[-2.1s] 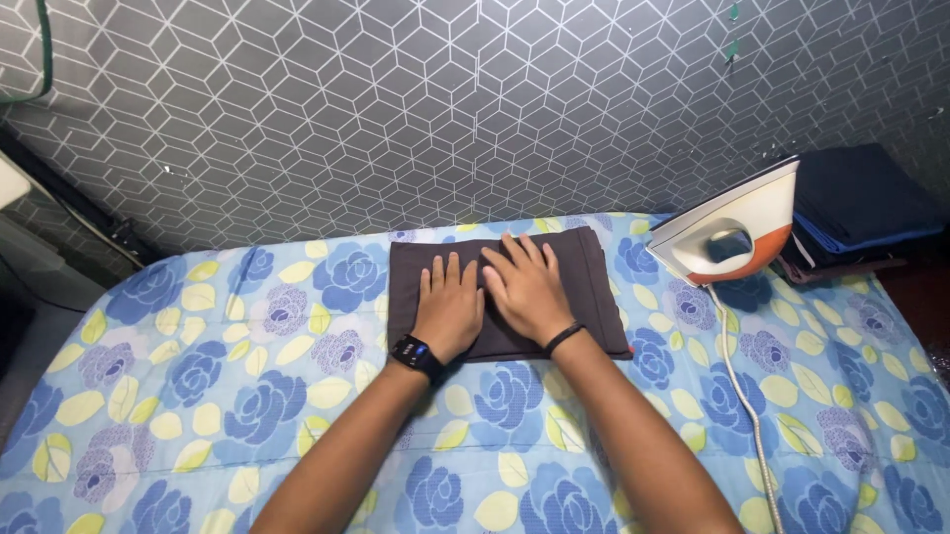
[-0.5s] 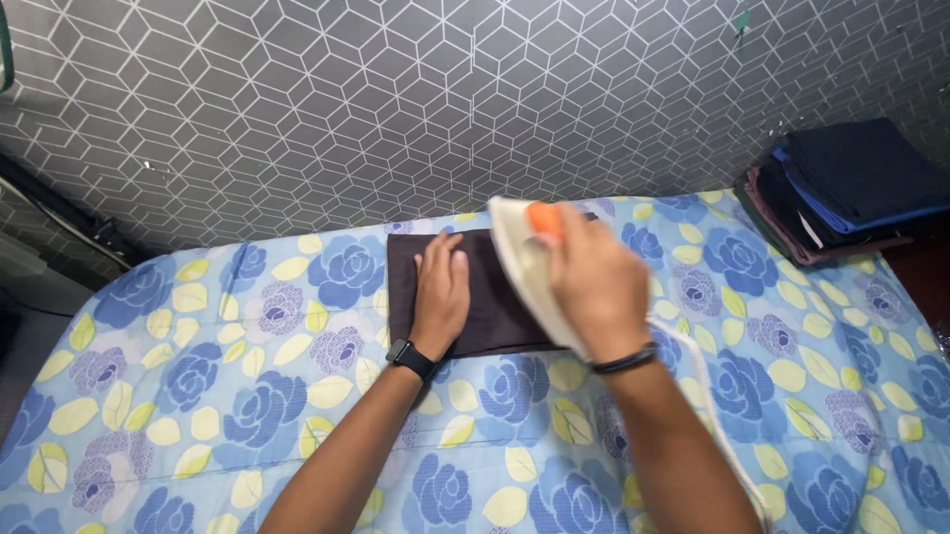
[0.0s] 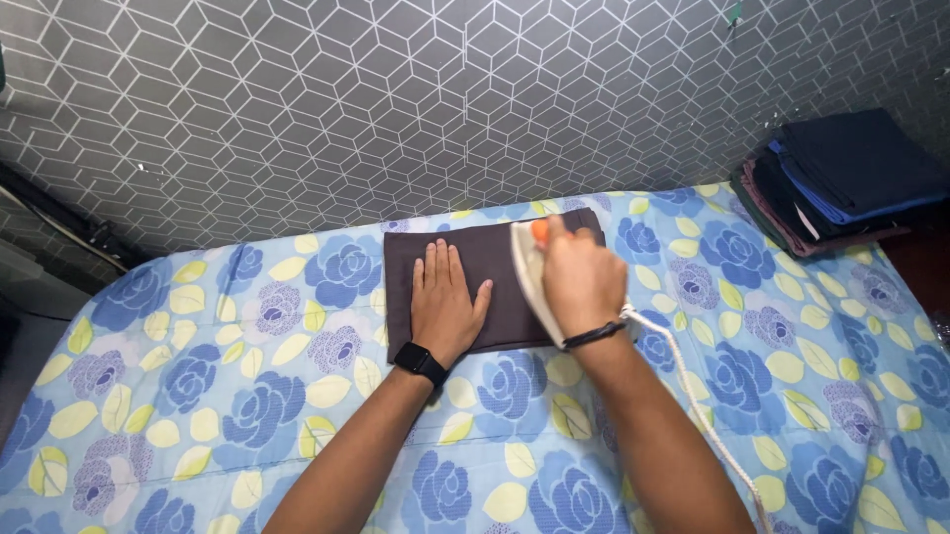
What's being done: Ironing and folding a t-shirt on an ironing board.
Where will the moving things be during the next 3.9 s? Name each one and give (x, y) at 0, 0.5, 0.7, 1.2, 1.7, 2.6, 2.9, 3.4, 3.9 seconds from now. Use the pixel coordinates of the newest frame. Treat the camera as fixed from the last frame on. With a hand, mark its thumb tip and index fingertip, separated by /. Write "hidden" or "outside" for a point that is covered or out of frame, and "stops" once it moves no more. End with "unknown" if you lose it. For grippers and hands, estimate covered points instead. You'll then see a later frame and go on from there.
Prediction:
white and orange clothes iron: (552, 276) (616, 271) (567, 280) (586, 273) (609, 271) (508, 284) (532, 290) (480, 301) (440, 327)
left hand: (488, 284)/(450, 247) (486, 283)/(449, 246) (483, 272)/(443, 236) (498, 291)/(463, 249) (473, 283)/(449, 250) (407, 261)/(406, 238) (394, 261)/(372, 233) stops
right hand: (547, 241)/(555, 222) (604, 229)/(634, 227) (555, 245)/(582, 238) (590, 231)/(603, 219) (577, 249)/(596, 220) (478, 273)/(498, 257) (506, 267)/(530, 264) (453, 291)/(476, 267) (410, 328)/(425, 295)

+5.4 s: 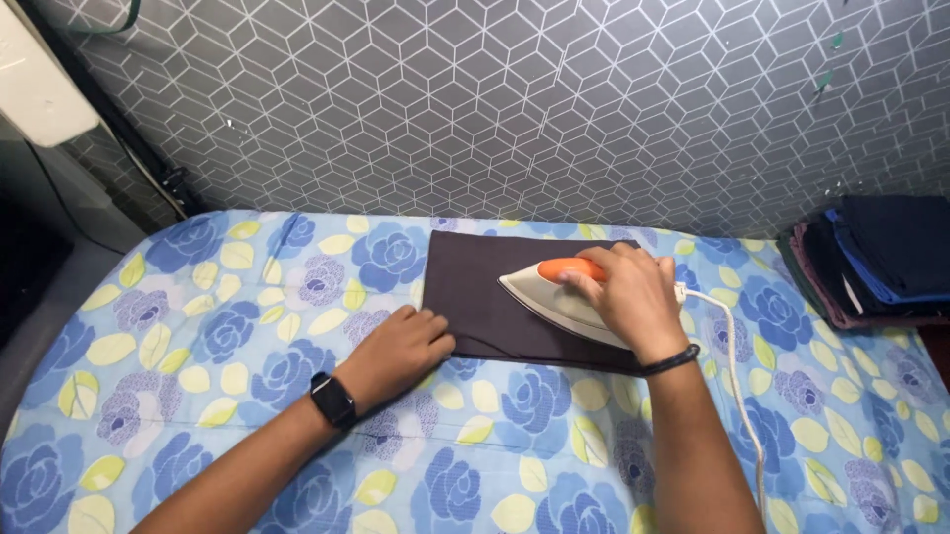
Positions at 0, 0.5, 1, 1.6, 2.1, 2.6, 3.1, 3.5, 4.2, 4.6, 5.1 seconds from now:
white and orange clothes iron: (588, 298) (518, 255) (517, 288) (519, 297) (502, 321) (533, 321) (516, 323) (497, 332) (540, 311) (592, 294) (609, 294)
left hand: (439, 354)/(438, 350) (438, 362)/(439, 354) (426, 275)/(433, 264) (451, 247)/(465, 250) (452, 253)/(465, 247) (449, 267)/(468, 250) (446, 268)/(465, 248) (444, 266)/(464, 250) (445, 240)/(434, 197) (500, 307)/(467, 260) (519, 318)/(510, 268)
right hand: (563, 279)/(581, 261) (487, 231)/(513, 217) (468, 266)/(509, 262) (475, 280)/(512, 269) (449, 312)/(502, 303) (486, 313)/(534, 298) (465, 320)/(514, 308) (446, 328)/(493, 316) (494, 282)/(545, 288) (561, 246)/(611, 259) (595, 261)/(620, 244)

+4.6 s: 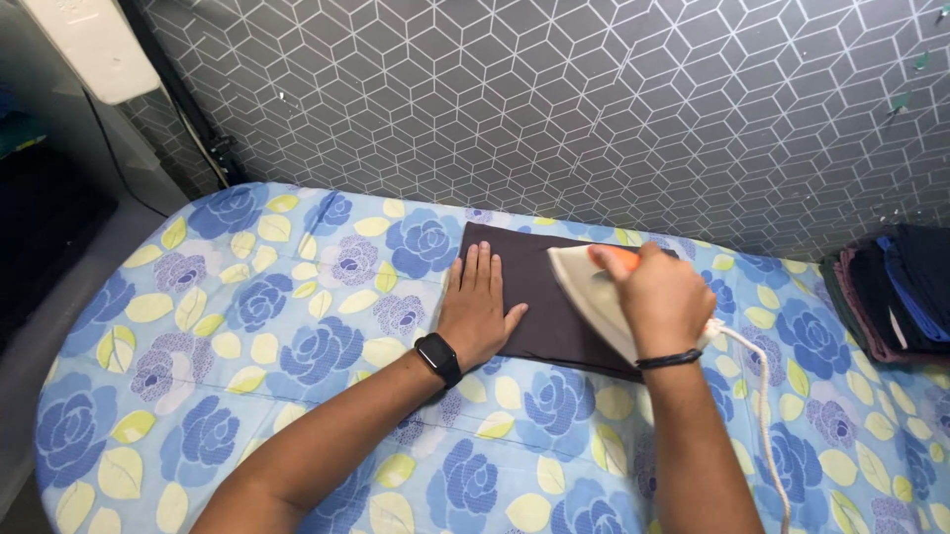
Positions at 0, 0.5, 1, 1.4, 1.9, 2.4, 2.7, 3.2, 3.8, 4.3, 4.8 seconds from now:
white and orange clothes iron: (620, 301) (638, 303) (655, 307) (705, 317) (617, 327) (649, 325) (682, 324) (586, 293) (510, 314) (496, 297) (480, 292)
left hand: (523, 306)/(493, 256) (542, 319)/(536, 268) (547, 336)/(541, 276) (546, 336)/(542, 278) (553, 366)/(533, 273) (552, 367)/(549, 287) (552, 368)/(547, 285) (487, 353)/(466, 320) (452, 350)/(457, 348) (443, 339)/(431, 340) (422, 290)/(432, 292)
right hand: (593, 250)/(643, 266) (626, 268)/(654, 252) (657, 268)/(678, 253) (712, 276)/(737, 265) (610, 283)/(642, 279) (654, 280)/(683, 271) (674, 287)/(699, 275) (547, 258)/(587, 257) (496, 252)/(490, 241) (497, 236)/(483, 230) (483, 232)/(477, 228)

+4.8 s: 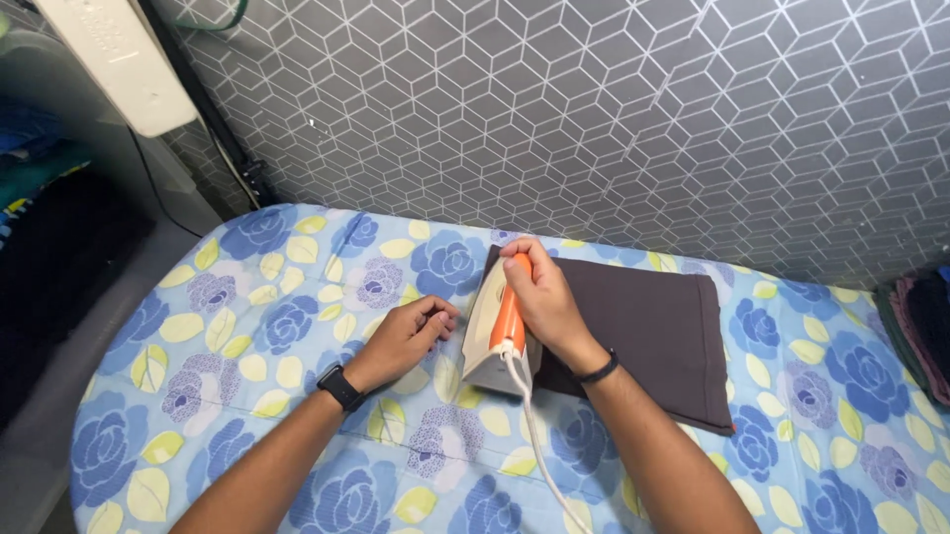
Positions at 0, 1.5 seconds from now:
white and orange clothes iron: (503, 323) (668, 353)
left hand: (445, 318)/(455, 319) (461, 349)/(461, 331)
right hand: (507, 262)/(501, 258) (675, 296)/(658, 285)

